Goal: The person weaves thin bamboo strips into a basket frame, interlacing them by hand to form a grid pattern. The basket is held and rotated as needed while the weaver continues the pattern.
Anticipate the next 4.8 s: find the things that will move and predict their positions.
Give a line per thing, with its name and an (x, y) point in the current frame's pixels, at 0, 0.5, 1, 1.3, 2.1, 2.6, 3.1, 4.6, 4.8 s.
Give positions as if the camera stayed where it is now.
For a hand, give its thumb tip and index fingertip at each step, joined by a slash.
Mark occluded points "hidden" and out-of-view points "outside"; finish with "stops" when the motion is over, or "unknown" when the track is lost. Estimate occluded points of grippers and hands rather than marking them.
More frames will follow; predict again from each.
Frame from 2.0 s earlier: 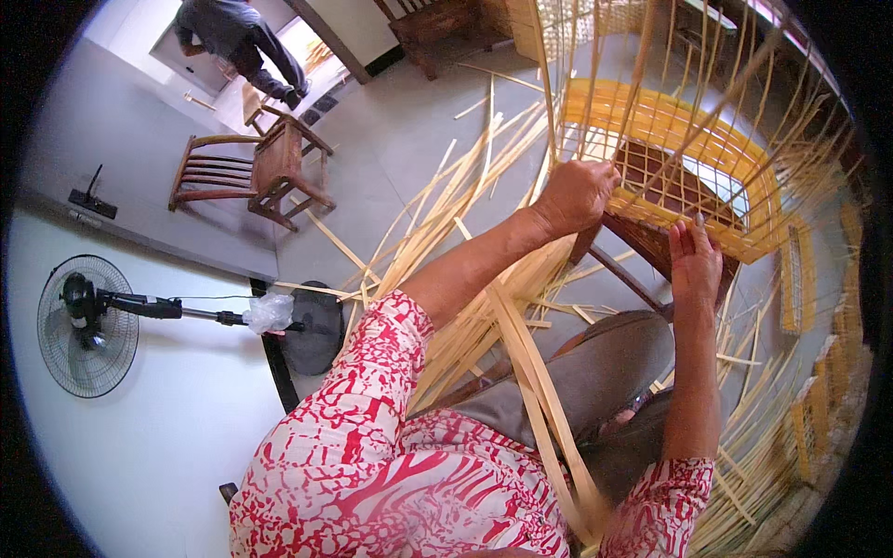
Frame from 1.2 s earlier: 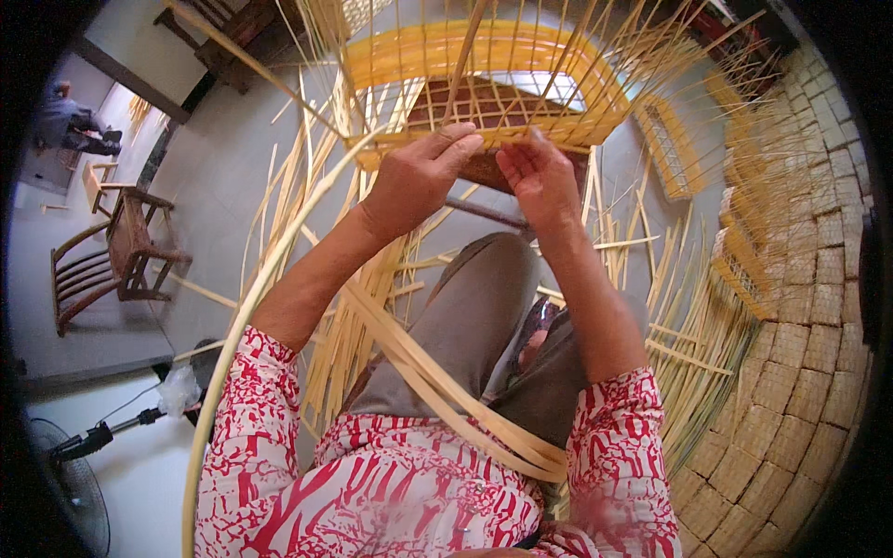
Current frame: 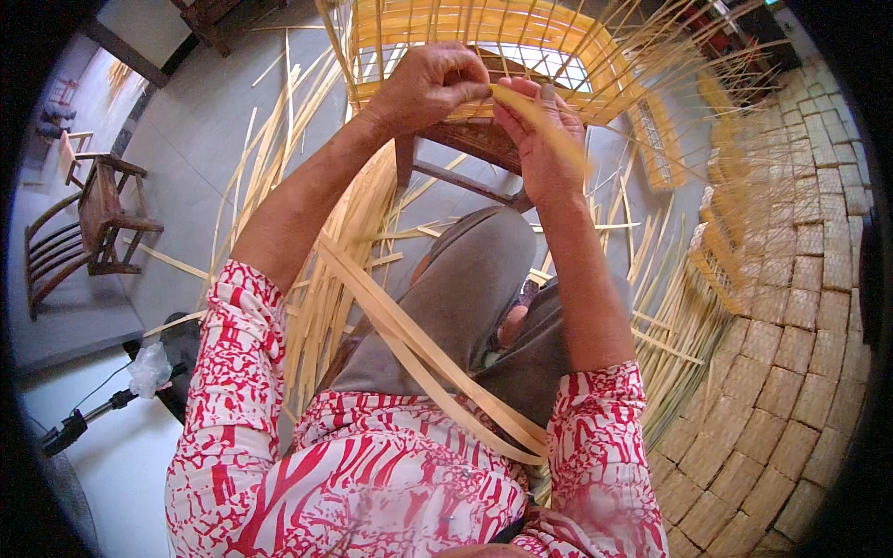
left hand: (484, 89)/(481, 83) (475, 95)/(486, 78) (464, 90)/(457, 76) (428, 123)/(424, 96) (493, 89)/(493, 74) (496, 91)/(501, 61) (505, 83)/(502, 78) (514, 84)/(520, 78) (508, 87)/(514, 75)
right hand: (550, 84)/(518, 83) (520, 77)/(503, 78) (556, 123)/(545, 129) (536, 122)/(523, 127) (545, 117)/(544, 107) (539, 94)/(538, 59) (565, 116)/(556, 109) (578, 90)/(589, 95) (573, 86)/(577, 88)

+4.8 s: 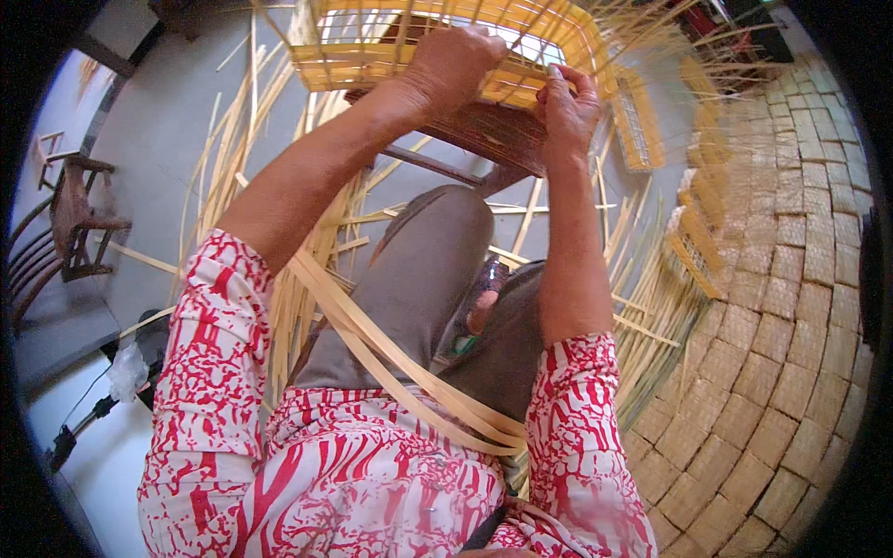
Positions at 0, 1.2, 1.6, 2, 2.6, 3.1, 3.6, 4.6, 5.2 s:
yellow woven bamboo basket frame: (449, 42) (468, 84) (452, 79) (452, 79) (452, 79) (452, 79) (480, 62) (507, 70) (498, 55)
long flat bamboo strip: hidden hidden (405, 320) (417, 245) (422, 154) (531, 208) (608, 192) (556, 160) (546, 158)
left hand: (483, 66)/(490, 54) (353, 24)/(339, 5) (322, 241)/(332, 224) (346, 215)/(339, 209) (488, 209)/(474, 197) (528, 201)/(499, 184) (388, 23)/outside (544, 54)/(567, 19) (627, 106)/(618, 48)
right hand: (552, 67)/(555, 69) (561, 110)/(552, 118) (558, 188)/(576, 158) (469, 313)/(461, 301) (593, 309)/(585, 314) (589, 256)/(587, 255) (564, 173)/(557, 168) (512, 95)/(512, 93) (495, 91)/(495, 87)

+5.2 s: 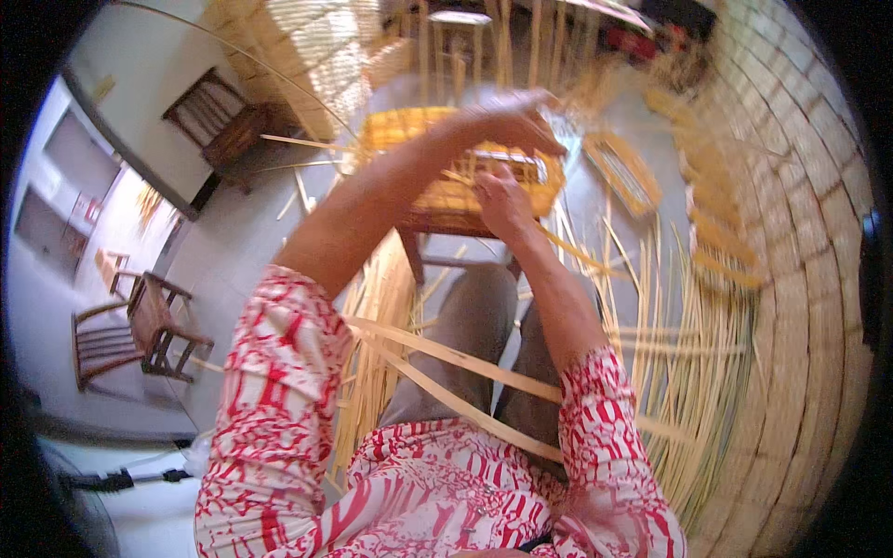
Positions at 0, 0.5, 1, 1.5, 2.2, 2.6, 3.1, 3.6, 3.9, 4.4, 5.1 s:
yellow woven bamboo basket frame: (460, 160) (439, 154) (418, 159) (412, 157) (429, 163) (441, 148) (450, 159) (440, 164) (437, 164) (446, 168) (475, 161)
long flat bamboo strip: (537, 227) (549, 236) (584, 233) (662, 235) (513, 110) (550, 177) (529, 176) (534, 172) (531, 178) (565, 186) (603, 185)
left hand: (563, 153)/(547, 110) (556, 148)/(537, 118) (524, 165)/(521, 156) (504, 170)/(518, 168) (511, 177)/(526, 168) (521, 182)/(522, 174) (444, 58)/(436, 55) (344, 112)/(343, 102) (352, 133)/(359, 118) (369, 138)/(370, 134) (371, 145)/(369, 135)
right hand: (478, 188)/(478, 185) (480, 194)/(481, 190) (556, 213)/(556, 214) (709, 240)/(703, 227) (614, 169)/(605, 157) (549, 170)/(549, 168) (544, 174)/(540, 174) (541, 169)/(538, 168) (543, 172)/(544, 172) (575, 189)/(585, 191) (609, 196)/(610, 193)

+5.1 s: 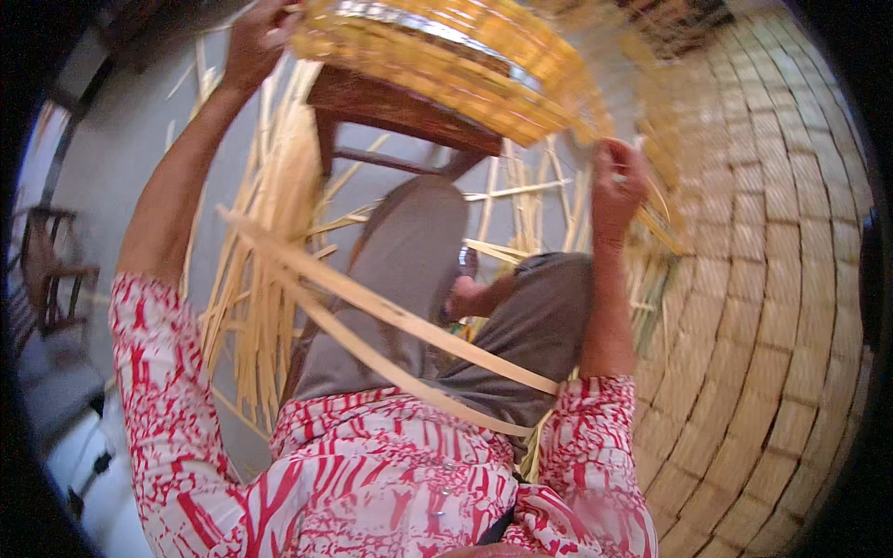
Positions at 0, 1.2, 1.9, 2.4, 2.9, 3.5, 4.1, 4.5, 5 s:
yellow woven bamboo basket frame: (453, 56) (429, 42) (436, 46) (440, 45) (437, 44) (442, 56) (437, 57) (427, 46) (430, 43)
long flat bamboo strip: (593, 133) (572, 131) (572, 124) (567, 118) (555, 100) (555, 115) (541, 112) (538, 103) (564, 97)
left hand: (304, 10)/outside (290, 10)/outside (348, 45)/(369, 12) (397, 50)/(415, 34) (438, 69)/(446, 55) (419, 52)/(433, 34) (419, 38)/(426, 30) (407, 57)/(418, 49) (401, 56)/(412, 51)
right hand: (596, 147)/(598, 144) (589, 146)/(582, 137) (591, 147)/(586, 139) (488, 138)/(485, 119) (440, 121)/(470, 76) (421, 112)/(444, 71) (425, 86)/(433, 70) (540, 110)/(536, 102) (597, 121)/(596, 102)

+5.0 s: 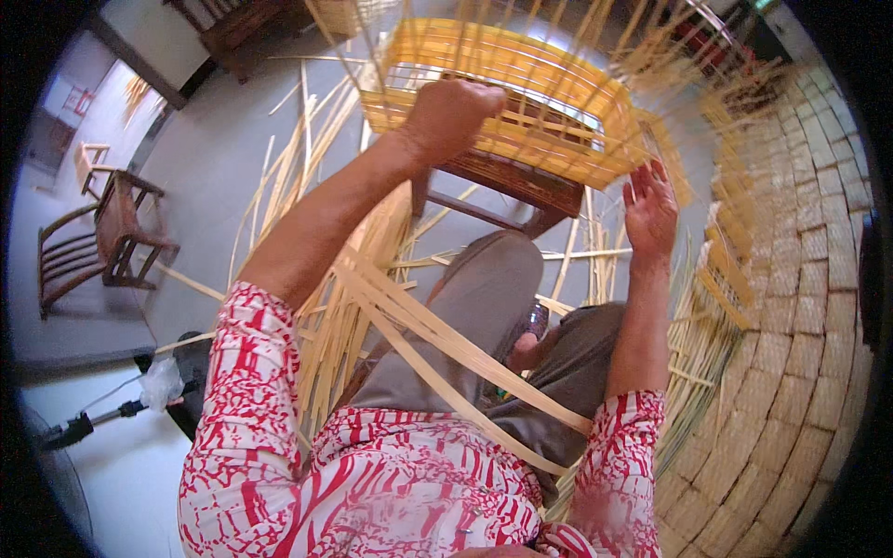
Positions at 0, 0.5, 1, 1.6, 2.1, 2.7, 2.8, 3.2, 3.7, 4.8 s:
yellow woven bamboo basket frame: (502, 100) (512, 107) (492, 100) (487, 91) (495, 98) (494, 102) (494, 102) (486, 98) (493, 130) (500, 94)
long flat bamboo strip: (621, 153) (634, 180) (633, 175) (586, 178) (579, 174) (568, 168) (569, 171) (527, 167) (514, 191) (579, 165)
left hand: (477, 111)/(486, 107) (471, 105)/(470, 99) (457, 127)/(460, 88) (528, 163)/(546, 136) (536, 147)/(539, 139) (522, 152)/(515, 144) (518, 152)/(511, 145) (497, 156)/(492, 149) (494, 189)/(500, 180) (481, 162)/(475, 156)
right hand: (655, 175)/(655, 157) (650, 184)/(650, 178) (644, 187)/(646, 179) (575, 174)/(571, 163) (562, 167)/(560, 156) (550, 164)/(544, 157) (547, 164)/(539, 159) (515, 171)/(532, 165) (518, 185)/(534, 192) (523, 154)/(532, 156)

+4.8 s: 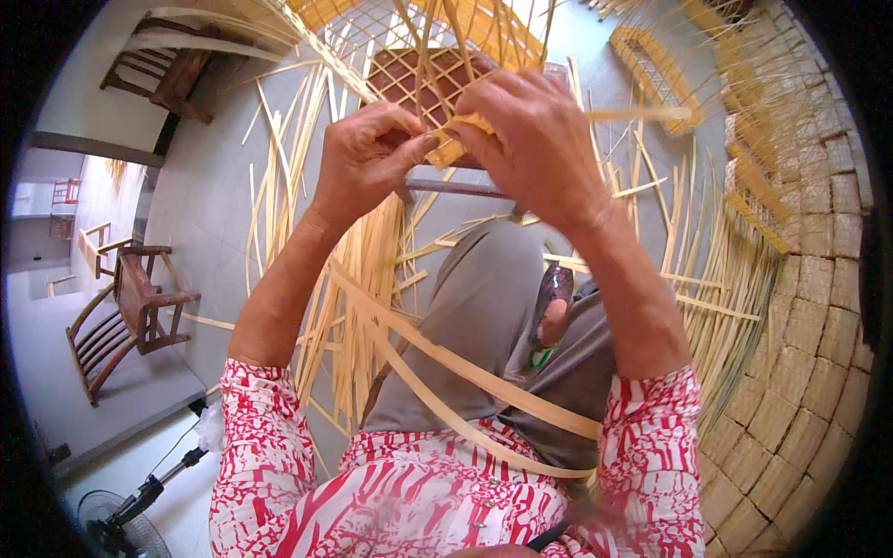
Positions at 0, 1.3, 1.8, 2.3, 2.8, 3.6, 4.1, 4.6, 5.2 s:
yellow woven bamboo basket frame: (426, 63) (394, 29) (401, 21) (404, 19) (413, 36) (411, 93) (405, 81) (443, 86) (445, 106)
long flat bamboo strip: (544, 117) (545, 83) (573, 40) (566, 63) (570, 74) (501, 106) (473, 132) (453, 143) (459, 131)
left hand: (432, 143)/(424, 138) (435, 113)/(427, 107) (434, 108)/(426, 103) (428, 95)/(423, 93) (423, 124)/(413, 120) (361, 134)/(354, 115) (374, 149)/(335, 119) (412, 143)/(399, 100) (442, 123)/(443, 114)
right hand: (467, 123)/(481, 122) (487, 49)/(477, 39) (537, 18)/(511, 8) (612, 47)/(591, 42) (624, 47)/outside (516, 107)/(517, 103) (487, 131)/(482, 125) (455, 149)/(460, 145) (462, 137)/(457, 131)

